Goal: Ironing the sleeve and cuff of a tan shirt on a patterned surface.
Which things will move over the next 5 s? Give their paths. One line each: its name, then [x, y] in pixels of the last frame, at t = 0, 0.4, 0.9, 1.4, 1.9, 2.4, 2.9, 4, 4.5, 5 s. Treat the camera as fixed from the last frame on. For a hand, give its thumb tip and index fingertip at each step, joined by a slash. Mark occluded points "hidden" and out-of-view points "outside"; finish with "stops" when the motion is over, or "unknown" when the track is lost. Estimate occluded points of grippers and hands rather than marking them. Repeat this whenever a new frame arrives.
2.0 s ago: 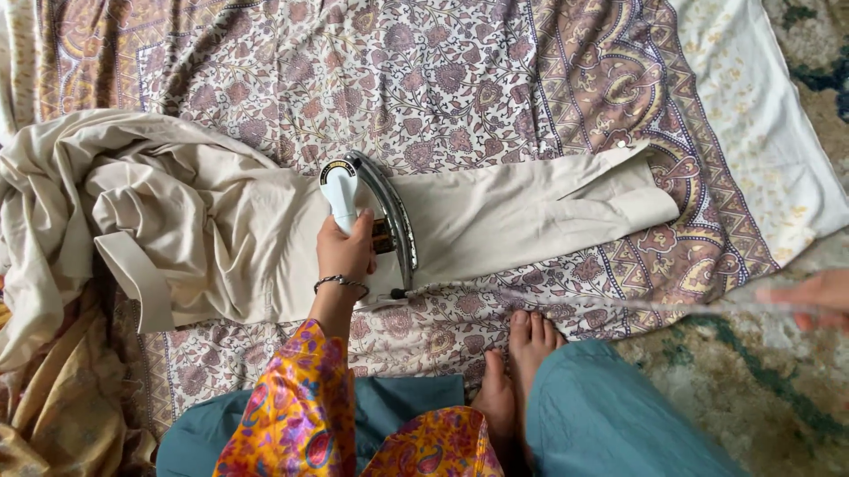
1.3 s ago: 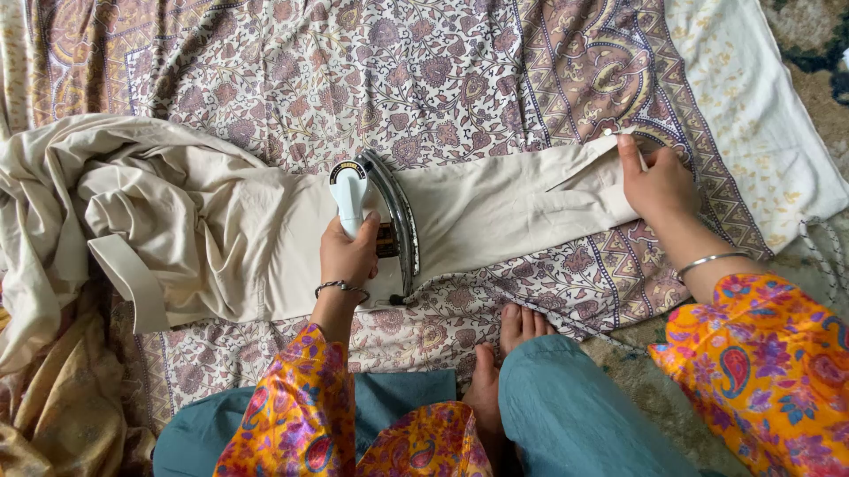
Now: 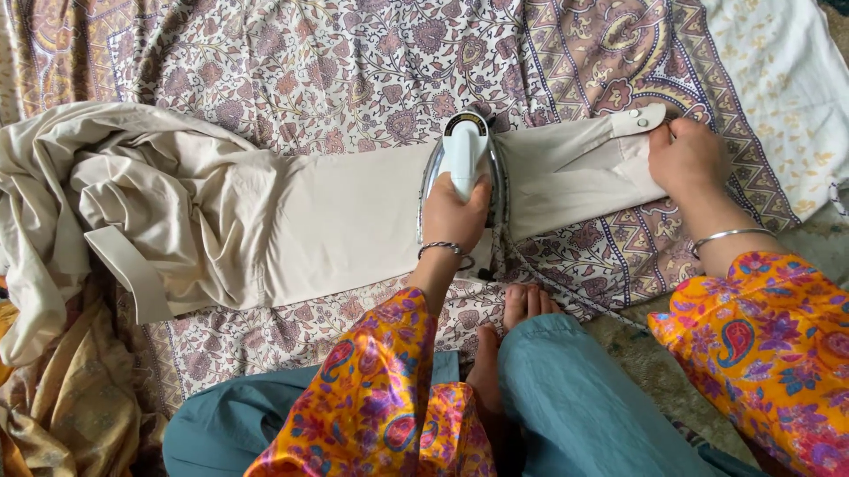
white and chrome clothes iron: [464, 172] [496, 163] [422, 198] [374, 225] [470, 177] [523, 145] [518, 142] [464, 179] [395, 240] [438, 230]
tan long-sleeved shirt: [259, 219] [263, 215] [261, 213] [258, 226] [274, 213] [274, 217] [273, 217] [282, 210] [273, 218] [275, 227]
left hand: [484, 177]/[466, 183] [520, 159]/[499, 163] [420, 194]/[404, 188] [375, 231]/[359, 227] [461, 176]/[445, 164] [513, 138]/[504, 122] [508, 137]/[511, 113] [453, 177]/[444, 156] [378, 256]/[373, 230] [427, 242]/[418, 221]
right hand: [655, 126]/[666, 143] [656, 127]/[666, 145] [653, 131]/[665, 147] [634, 106]/[644, 127] [634, 123]/[636, 117] [634, 121]/[638, 113] [635, 120]/[637, 111] [641, 129]/[644, 120] [642, 150]/[661, 168] [651, 180]/[649, 189]

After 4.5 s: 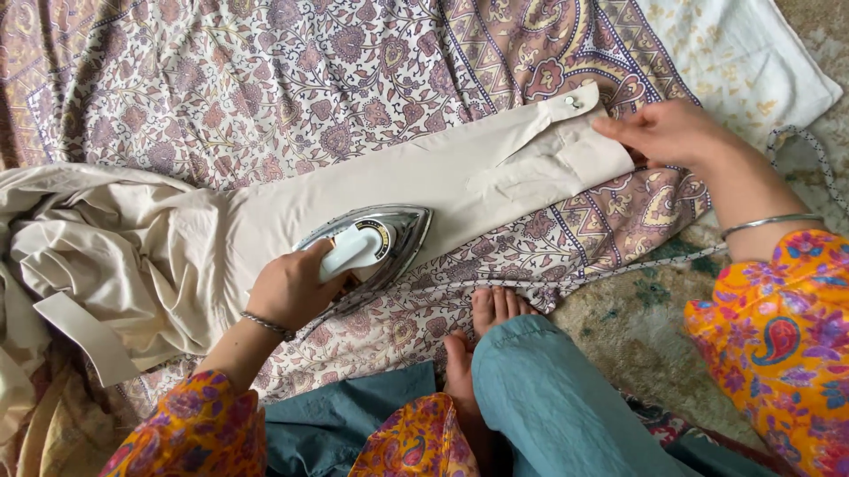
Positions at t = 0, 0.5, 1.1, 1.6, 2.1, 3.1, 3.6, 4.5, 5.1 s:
white and chrome clothes iron: [358, 254] [400, 237] [500, 184] [565, 147] [588, 146] [579, 171] [666, 153] [583, 182] [473, 196]
left hand: [343, 274]/[333, 248] [391, 252]/[378, 231] [497, 198]/[481, 181] [564, 158]/[546, 144] [583, 164]/[540, 135] [363, 265]/[334, 245] [363, 264]/[335, 245] [358, 268]/[333, 251] [352, 268]/[330, 251]
right hand: [598, 122]/[621, 136] [612, 150]/[612, 159] [635, 113]/[622, 138] [747, 86]/[713, 117] [703, 124]/[678, 142] [643, 125]/[625, 138] [754, 84]/[721, 114] [575, 138]/[607, 160] [448, 167]/[482, 175]

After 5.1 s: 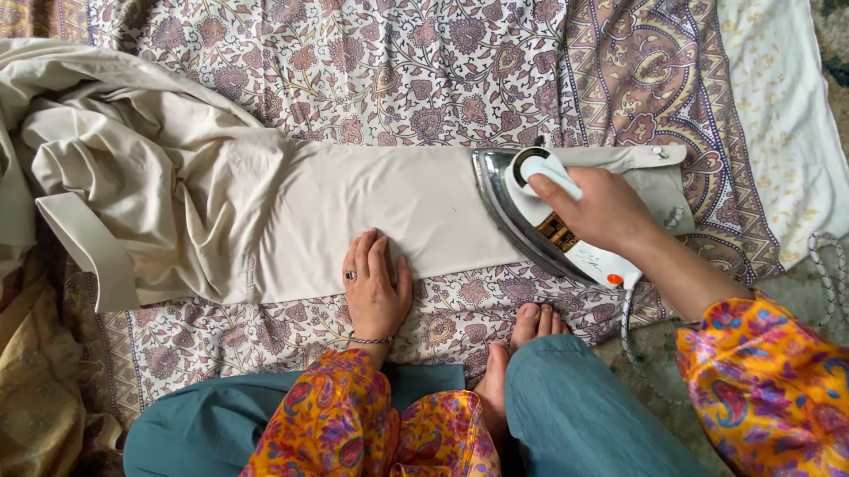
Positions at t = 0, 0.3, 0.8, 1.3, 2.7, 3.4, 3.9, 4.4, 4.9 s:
white and chrome clothes iron: [547, 216] [482, 200] [492, 201] [545, 227] [333, 279] [373, 175] [538, 35] [583, 9] [583, 9]
tan long-sleeved shirt: [252, 201] [252, 201] [252, 201] [232, 216] [226, 215] [230, 213] [230, 208] [209, 206] [86, 176]
left hand: [400, 259]/[383, 237] [400, 257]/[382, 237] [294, 275]/[273, 271] [220, 305]/[229, 312] [240, 297]/[246, 305] [240, 301]/[246, 320] [235, 295]/[242, 313] [157, 284]/[177, 291] outside
right hand: [536, 183]/[555, 199] [453, 170]/[492, 178] [459, 180]/[501, 188] [533, 249]/[551, 226] [293, 327]/[328, 282] [319, 152]/[370, 142] outside [467, 254]/[443, 224] [452, 203]/[438, 198]

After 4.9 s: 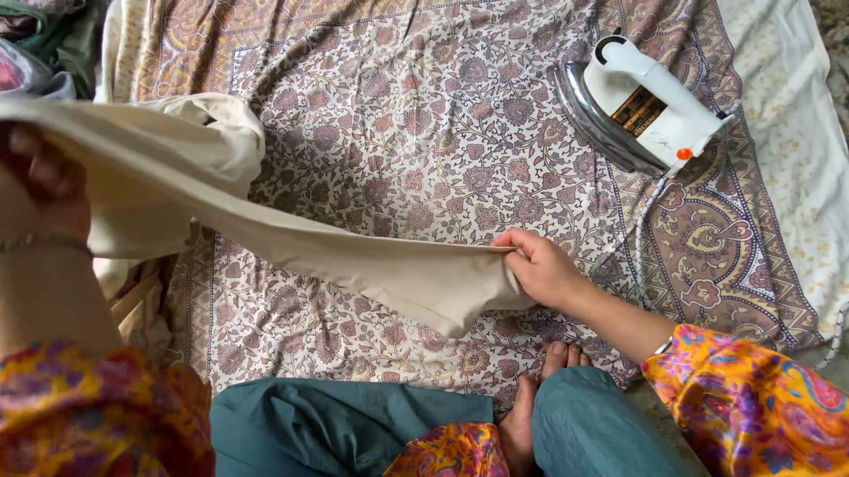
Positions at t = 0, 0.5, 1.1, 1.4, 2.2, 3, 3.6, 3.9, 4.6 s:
tan long-sleeved shirt: [225, 192] [307, 121] [310, 124] [304, 117] [315, 114] [294, 103] [323, 70] [337, 74] [339, 85]
left hand: outside/[27, 151] [448, 44]/[439, 39] [506, 259]/[486, 250] [487, 251]/[482, 248] [524, 281]/[522, 287] [286, 122]/[293, 120] outside [306, 51]/[296, 45] [362, 96]/[355, 94]
right hand: [509, 257]/[496, 252] [584, 219]/[575, 224] [582, 250]/[583, 260] [568, 238]/[569, 238] [612, 272]/[611, 266] [472, 79]/[473, 77] [428, 0]/[424, 19] [462, 27]/[467, 21] [467, 57]/[469, 58]

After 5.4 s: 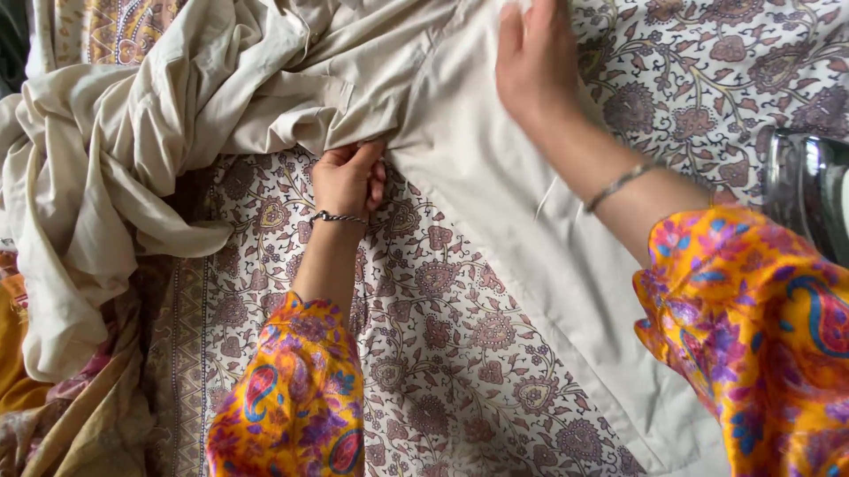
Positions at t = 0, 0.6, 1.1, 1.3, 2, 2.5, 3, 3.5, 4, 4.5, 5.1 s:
white and chrome clothes iron: [809, 186] [809, 186] [809, 186] [809, 186] outside outside [744, 445] [596, 332] [664, 356] [766, 312] [680, 397]
tan long-sleeved shirt: [345, 86] [296, 95] [330, 100] stops
left hand: [379, 144]/[378, 150] [453, 260]/[430, 227] [634, 420]/[625, 372] outside/[697, 429] outside/[790, 453] [543, 418]/[514, 382] [541, 416]/[511, 379] [540, 414]/[511, 380] [538, 416]/[511, 384] [535, 416]/[510, 385] [506, 414]/[497, 388]
right hand: [499, 25]/[513, 1] [585, 286]/[594, 233] [739, 375]/[770, 324] [722, 440]/[718, 386] outside outside [742, 438]/[787, 400] [557, 316]/[607, 271] [626, 349]/[680, 299] [720, 296]/[762, 258] [644, 459]/[658, 392]

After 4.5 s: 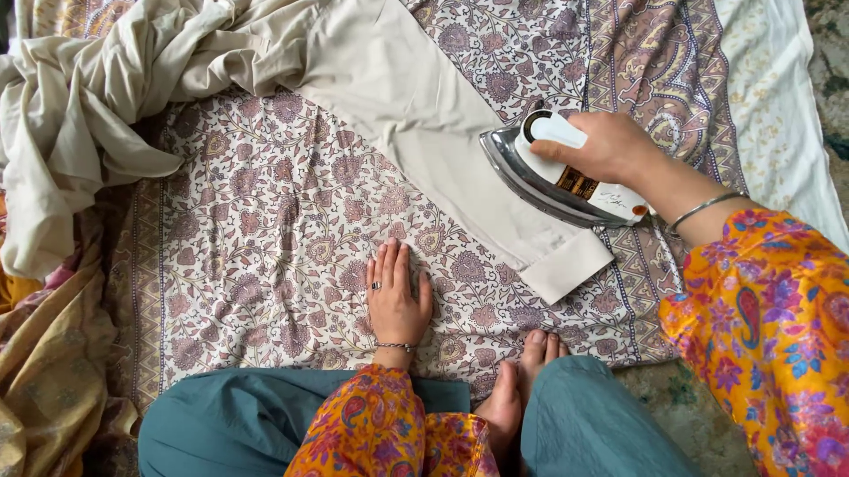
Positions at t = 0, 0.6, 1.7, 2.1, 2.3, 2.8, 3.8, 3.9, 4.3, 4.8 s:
white and chrome clothes iron: [564, 172] [511, 227] [579, 170] [516, 201] [492, 172] [490, 136] [468, 56] [466, 66] [398, 138] [324, 115]
left hand: [421, 272]/[403, 245] [399, 271]/[393, 249] [401, 273]/[392, 248] [402, 272]/[393, 247] [402, 274]/[392, 247] [384, 272]/[380, 250] [345, 237]/[347, 229] [348, 237]/[350, 229] [348, 240]/[351, 233] [350, 243]/[352, 236]
right hand: [535, 156]/[566, 145] [484, 257]/[502, 232] [551, 174]/[585, 159] [478, 194]/[520, 185] [451, 150]/[501, 152] [448, 103]/[499, 106] [438, 14]/[484, 4] [437, 22]/[482, 19] [358, 117]/[408, 104] [276, 104]/[317, 81]

